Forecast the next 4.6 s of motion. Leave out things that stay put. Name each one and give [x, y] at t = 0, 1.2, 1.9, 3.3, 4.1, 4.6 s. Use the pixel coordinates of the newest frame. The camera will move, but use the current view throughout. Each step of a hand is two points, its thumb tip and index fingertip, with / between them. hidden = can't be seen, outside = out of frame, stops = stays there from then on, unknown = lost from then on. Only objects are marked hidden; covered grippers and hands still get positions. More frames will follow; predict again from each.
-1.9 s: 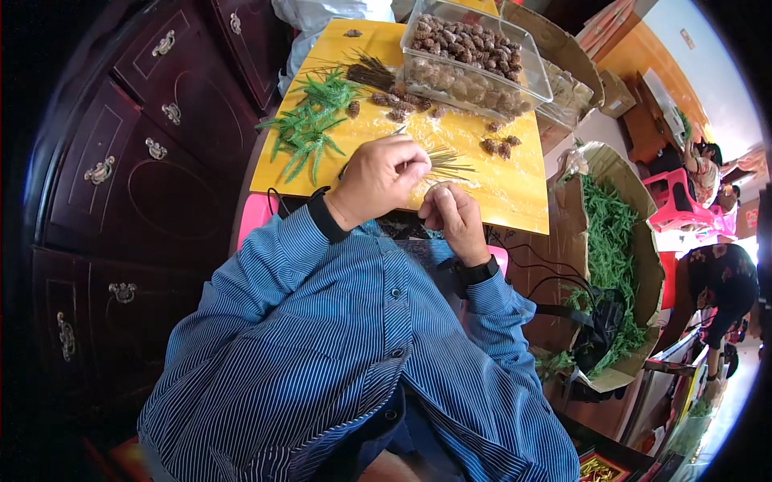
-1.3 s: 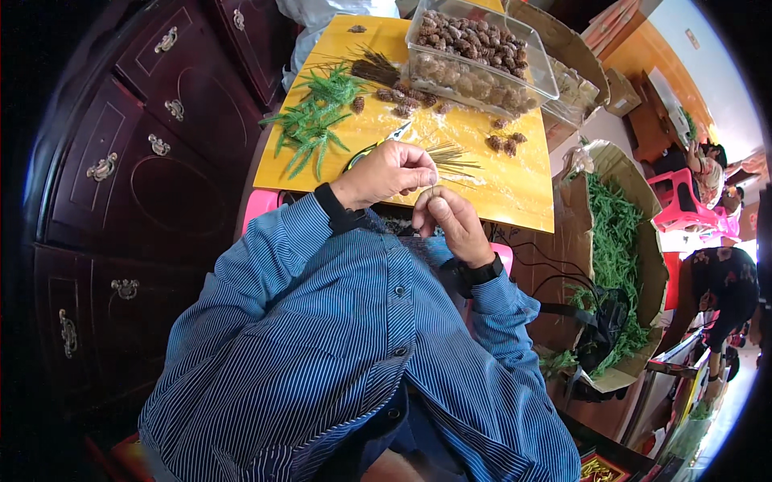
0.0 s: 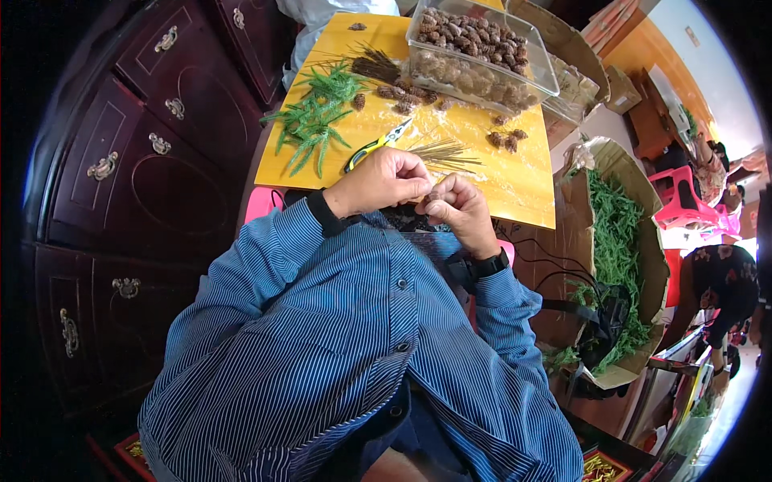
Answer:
yellow and black pliers: [380, 143] [380, 143] [387, 134] [407, 192] [405, 185] [413, 195]
small brown pine cone: [429, 199] hidden hidden [455, 185] [451, 175] [461, 190]
thin brown wire: [431, 189] [431, 188] [449, 178] [462, 174] [451, 166] [464, 172]
left hand: [428, 192]/[428, 190] [421, 195]/[421, 190] [381, 160]/[366, 143] [375, 211]/[393, 179] [378, 201]/[386, 179] [385, 212]/[397, 186]
right hand: [431, 203]/[437, 197] [436, 196]/[435, 199] [454, 183]/[453, 186] [464, 178]/[456, 184] [456, 175]/[453, 170] [474, 175]/[455, 191]

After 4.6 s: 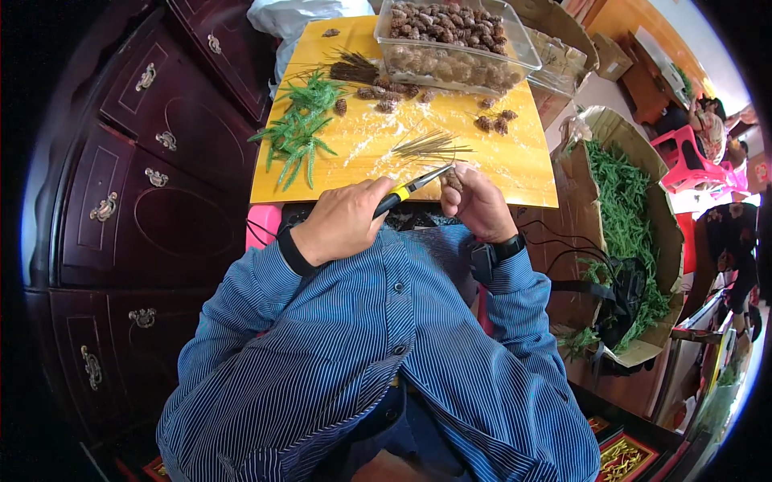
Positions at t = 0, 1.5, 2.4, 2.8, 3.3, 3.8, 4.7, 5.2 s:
yellow and black pliers: [402, 193] [371, 177] [354, 167] [354, 165] [354, 165] [359, 161] [352, 153] [352, 153]
small brown pine cone: [454, 181] [503, 126] hidden hidden hidden hidden hidden hidden
left hand: [379, 213]/[388, 185] [363, 200]/[360, 177] [355, 191]/[342, 167] [354, 185]/[340, 163] [352, 184]/[338, 164] [359, 180]/[344, 164] [447, 273]/[462, 238] [385, 230]/[384, 218]
right hand: [464, 163]/[447, 182] [503, 130]/[510, 130] [454, 139]/[453, 134] [469, 196]/[468, 176] [471, 201]/[468, 178] [483, 200]/[489, 202] [549, 183]/[554, 188] [502, 181]/[508, 186]

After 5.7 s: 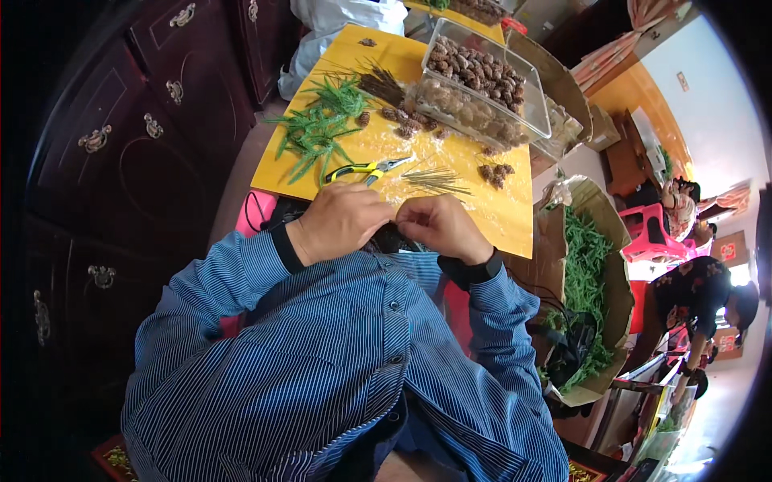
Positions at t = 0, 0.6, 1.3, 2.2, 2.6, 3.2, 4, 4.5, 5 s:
small brown pine cone: [404, 131] [416, 139] [432, 150] [416, 197] [416, 196] [413, 204] [420, 206] [414, 210] [413, 209]
left hand: [383, 223]/[390, 210] [363, 203]/[359, 204] [376, 175]/[375, 177] [398, 203]/[393, 202] stops
right hand: [407, 226]/[409, 225] [401, 126]/[406, 121] [439, 152]/[435, 140] [430, 203]/[424, 188] [419, 207]/[419, 184] [425, 205]/[417, 189] [439, 200]/[422, 189] [430, 205]/[412, 196] [433, 201]/[413, 195]

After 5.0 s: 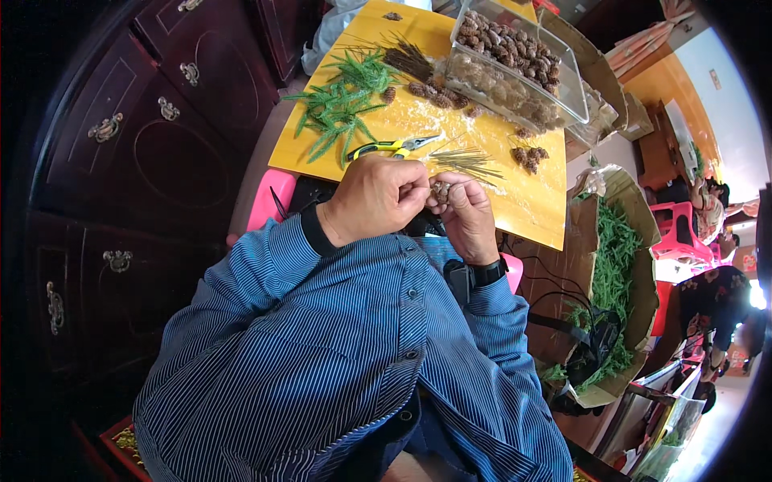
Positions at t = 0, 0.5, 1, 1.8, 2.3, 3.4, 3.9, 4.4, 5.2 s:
small brown pine cone: [440, 192] [437, 202] [427, 209] [428, 216] [424, 197] [421, 201] [425, 208] [428, 197] [467, 186]
thin brown wire: [432, 185] [431, 185] [436, 191] [429, 204] [427, 189] [426, 193] [425, 195] [428, 182] hidden
left hand: [422, 189]/[418, 189] [425, 181]/[428, 171] [431, 194]/[439, 172] [425, 203]/[427, 200] [422, 185]/[423, 183] [419, 186]/[421, 185] [418, 192]/[420, 191] [419, 180]/[420, 180] [389, 165]/[384, 138]
right hand: [461, 185]/[440, 177] [456, 190]/[434, 188] [446, 192]/[423, 197] [438, 199]/[424, 204] [436, 192]/[419, 194] [436, 194]/[414, 192] [434, 194]/[417, 202] [441, 186]/[425, 191] [484, 179]/[468, 171]

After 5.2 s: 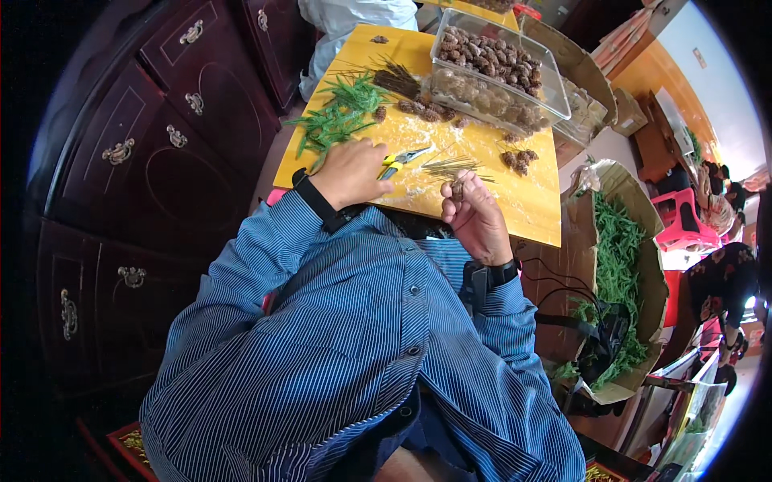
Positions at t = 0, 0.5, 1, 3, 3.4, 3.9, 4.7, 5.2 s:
yellow and black pliers: [393, 161] [399, 147] [403, 193] [411, 198] [413, 203] [411, 199] [413, 204] [384, 169]
small brown pine cone: [457, 190] [464, 186] [468, 187] [459, 189] [466, 196] [461, 191] [472, 199] [508, 159]
left hand: [385, 179]/[378, 154] [385, 169]/[376, 156] [378, 213]/[396, 186] [390, 218]/[402, 193] [391, 220]/[403, 195] [391, 217]/[401, 195] [395, 221]/[407, 196] [380, 197]/[376, 165]
right hand: [472, 182]/[457, 176] [480, 181]/[462, 175] [485, 181]/[466, 173] [465, 186]/[456, 188] [477, 186]/[459, 191] [458, 185]/[456, 185] [478, 185]/[464, 203] [513, 168]/[508, 171]

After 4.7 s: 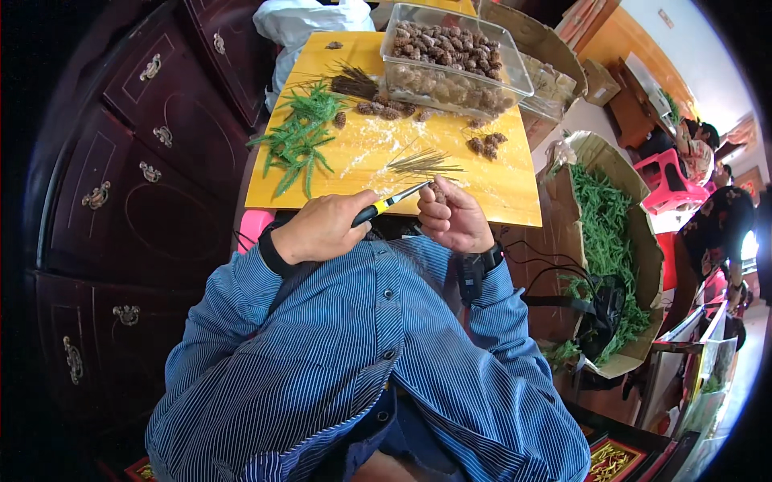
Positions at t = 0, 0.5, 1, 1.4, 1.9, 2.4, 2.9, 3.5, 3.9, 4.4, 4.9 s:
yellow and black pliers: [380, 206] [348, 175] [349, 165] [361, 147] [354, 154] stops
small brown pine cone: [439, 193] [475, 146] hidden hidden hidden hidden hidden hidden hidden hidden hidden
small brown pine cone: [422, 116] [422, 116] [422, 116] [422, 116] [429, 118] [450, 135] [448, 171] [438, 182] [423, 186] [408, 200] [407, 202]
thin brown wire: hidden hidden hidden hidden hidden hidden [377, 179] [370, 192] [379, 193] [393, 204] [396, 207]
left hand: [365, 226]/[374, 199] [348, 204]/[341, 173] [354, 189]/[338, 156] [365, 177]/[351, 150] [384, 183]/[397, 158] [382, 176]/[389, 160] [362, 214]/[360, 200] [345, 215]/[344, 213] [357, 204]/[356, 199] [386, 211]/[381, 210] [387, 213]/[384, 212]
right hand: [444, 177]/[431, 197] [480, 154]/[476, 158] [478, 139]/[493, 138] [442, 116]/[442, 104] [429, 124]/[427, 114] [448, 140]/[449, 131] [451, 176]/[445, 167] [443, 180]/[438, 172] [423, 196]/[425, 181] [401, 215]/[406, 190] [398, 218]/[405, 194]

